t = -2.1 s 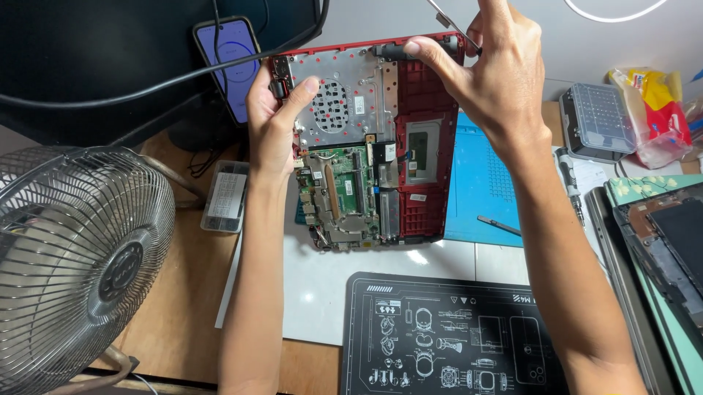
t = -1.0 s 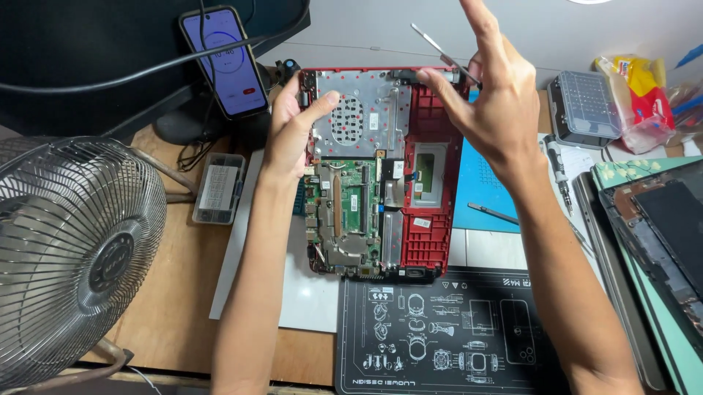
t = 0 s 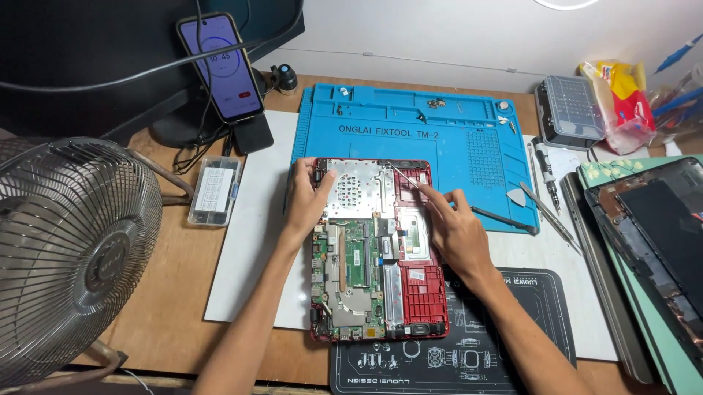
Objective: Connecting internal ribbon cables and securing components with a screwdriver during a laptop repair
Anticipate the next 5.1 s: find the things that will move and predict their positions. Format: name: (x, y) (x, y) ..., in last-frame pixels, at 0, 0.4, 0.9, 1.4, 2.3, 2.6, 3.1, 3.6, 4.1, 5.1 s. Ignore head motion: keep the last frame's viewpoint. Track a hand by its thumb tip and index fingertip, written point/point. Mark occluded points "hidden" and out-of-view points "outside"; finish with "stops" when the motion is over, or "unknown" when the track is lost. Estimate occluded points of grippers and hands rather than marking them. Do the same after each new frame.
long precision screwdriver with black and blue handle: (424, 193) (424, 194) (426, 194) (434, 188) (423, 190) (410, 194) (375, 126) (367, 120) (365, 122) (367, 126)
left hand: (333, 172)/(321, 165) (331, 176)/(322, 165) (332, 177)/(320, 165) (322, 138)/(324, 152) (340, 135)/(334, 149) (337, 141)/(333, 147) (335, 142)/(331, 145) (335, 142)/(331, 146) (334, 142)/(331, 145) (335, 138)/(333, 132)
right hand: (434, 208)/(418, 190) (434, 208)/(419, 191) (434, 204)/(426, 195) (442, 205)/(436, 191) (430, 205)/(424, 191) (420, 210)/(415, 194) (388, 143)/(386, 134) (373, 128)/(373, 121) (375, 130)/(373, 123) (376, 137)/(376, 130)

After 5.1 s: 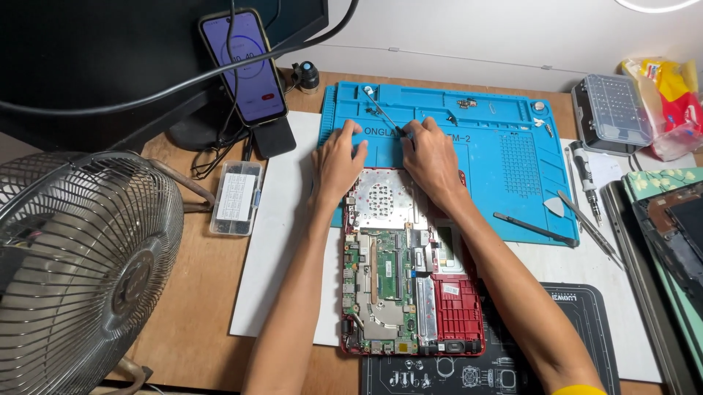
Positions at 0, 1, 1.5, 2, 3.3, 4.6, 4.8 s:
long precision screwdriver with black and blue handle: (397, 128) (396, 130) (400, 129) (399, 129) (436, 186) (437, 238) (428, 240)
left hand: (364, 142)/(360, 135) (377, 129)/(379, 115) (375, 129)/(373, 114) (370, 125)/(369, 108) (392, 171)/(395, 167) (390, 228)/(390, 222) (389, 225)/(387, 222)
right hand: (406, 141)/(406, 133) (407, 143)/(407, 135) (409, 142)/(408, 135) (410, 141)/(409, 134) (445, 198)/(435, 186) (450, 247)/(445, 239) (443, 251)/(438, 243)

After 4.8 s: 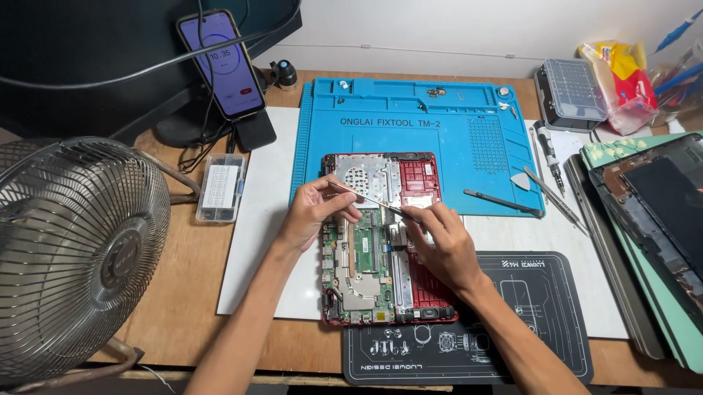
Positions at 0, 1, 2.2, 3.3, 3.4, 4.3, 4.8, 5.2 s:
long precision screwdriver with black and blue handle: (395, 211) (397, 209) (404, 200) (409, 201) (408, 201) (412, 191) (411, 191) (407, 192)
left hand: (356, 197)/(355, 195) (349, 189)/(349, 188) (342, 187)/(337, 182) (343, 185)/(341, 184) (342, 185)/(340, 184) (297, 161)/(304, 168) (310, 166)/(316, 168) (318, 172)/(324, 169)
right hand: (410, 221)/(404, 212) (409, 222)/(404, 214) (423, 211)/(417, 203) (426, 208)/(418, 202) (425, 209)/(418, 201) (435, 205)/(426, 193) stops

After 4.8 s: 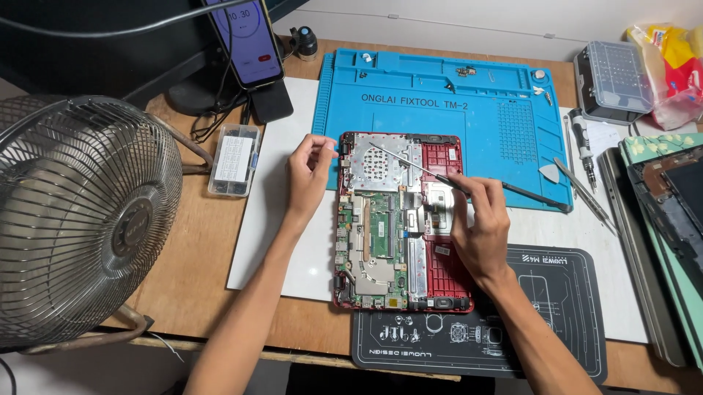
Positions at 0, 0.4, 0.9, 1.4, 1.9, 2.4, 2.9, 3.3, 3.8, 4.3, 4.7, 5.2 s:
long precision screwdriver with black and blue handle: (435, 176) (430, 176) (468, 114) (368, 77) (355, 94) (352, 95) (353, 98) (354, 95) (357, 98) (357, 97) (354, 97) (352, 102)
left hand: (330, 142)/(335, 145) (337, 149)/(343, 147) (336, 152)/(342, 149) (333, 152)/(341, 145) (335, 154)/(344, 140) (335, 155)/(346, 141) (335, 156)/(347, 141) (335, 155)/(349, 142) (333, 154)/(347, 141) (330, 150)/(340, 149) (340, 165)/(343, 162) (342, 166)/(343, 164)
right hand: (458, 191)/(449, 174) (458, 192)/(449, 175) (471, 107)/(520, 83) (371, 67)/(395, 38) (358, 90)/(369, 65) (356, 93)/(368, 67) (353, 97)/(366, 67) (348, 89)/(366, 63) (352, 87)/(369, 66) (352, 83)/(371, 68) (347, 87)/(370, 70) (349, 86)/(365, 70)

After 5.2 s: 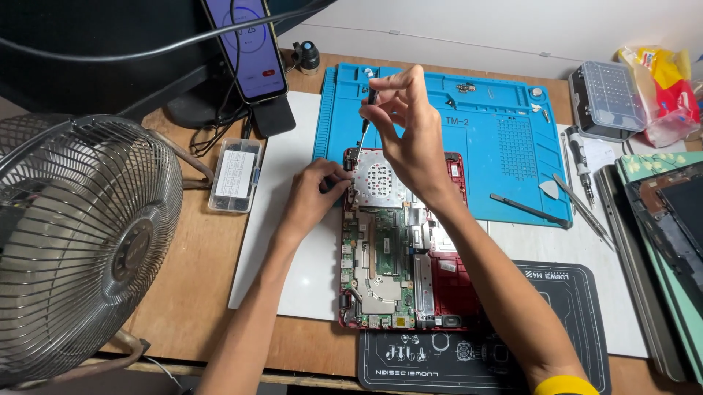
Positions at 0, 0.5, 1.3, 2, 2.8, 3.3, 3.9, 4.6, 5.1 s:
open red laptop chassis with motherboard: (406, 236) (406, 236) (413, 237) (417, 187) stops
long precision screwdriver with black and blue handle: (366, 123) (471, 118) (509, 245) (515, 218) (511, 214) (468, 184) (447, 194) (438, 200) (437, 200)
left hand: (348, 182)/(349, 180) (343, 192)/(342, 173) (363, 231)/(358, 204) (367, 175)/(368, 165) (378, 194)/(375, 171) (409, 234)/(406, 204) (385, 202)/(387, 191) (384, 201)/(384, 197) (381, 201)/(385, 201)
right hand: (363, 106)/(380, 92) (471, 138)/(471, 115) (477, 234)/(472, 235) (474, 186)/(475, 196) (500, 177)/(491, 183) (522, 174)/(491, 179) (489, 188)/(462, 186) (470, 201)/(449, 195) (468, 202)/(447, 195)

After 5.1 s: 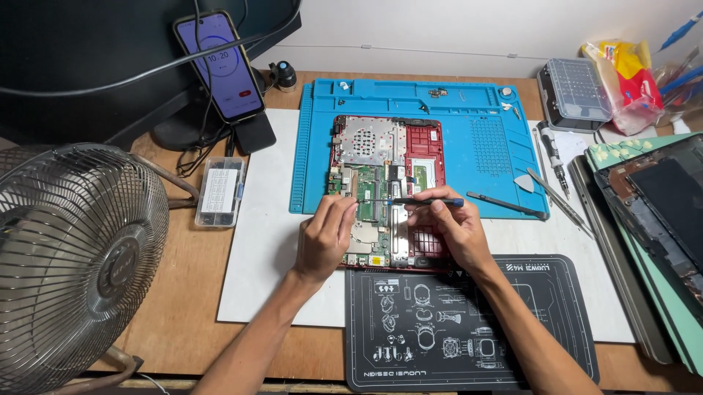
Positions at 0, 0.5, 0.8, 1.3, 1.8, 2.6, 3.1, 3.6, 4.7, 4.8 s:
long precision screwdriver with black and blue handle: (408, 201) (418, 186) (418, 187) (419, 192) (424, 193) stops
left hand: (353, 205)/(357, 205) (340, 208)/(342, 215) (341, 195)/(344, 197) (348, 198)/(345, 200) (354, 204)/(351, 209) (356, 204)/(351, 209) (356, 203)/(351, 208) (359, 206)/(354, 211) (340, 201)/(335, 185) (324, 191)/(331, 182)
right hand: (436, 200)/(417, 195) (458, 186)/(438, 183) (458, 186)/(437, 184) (460, 187)/(438, 186) (466, 182)/(443, 184) (460, 181)/(442, 181) (455, 183)/(456, 174) stops

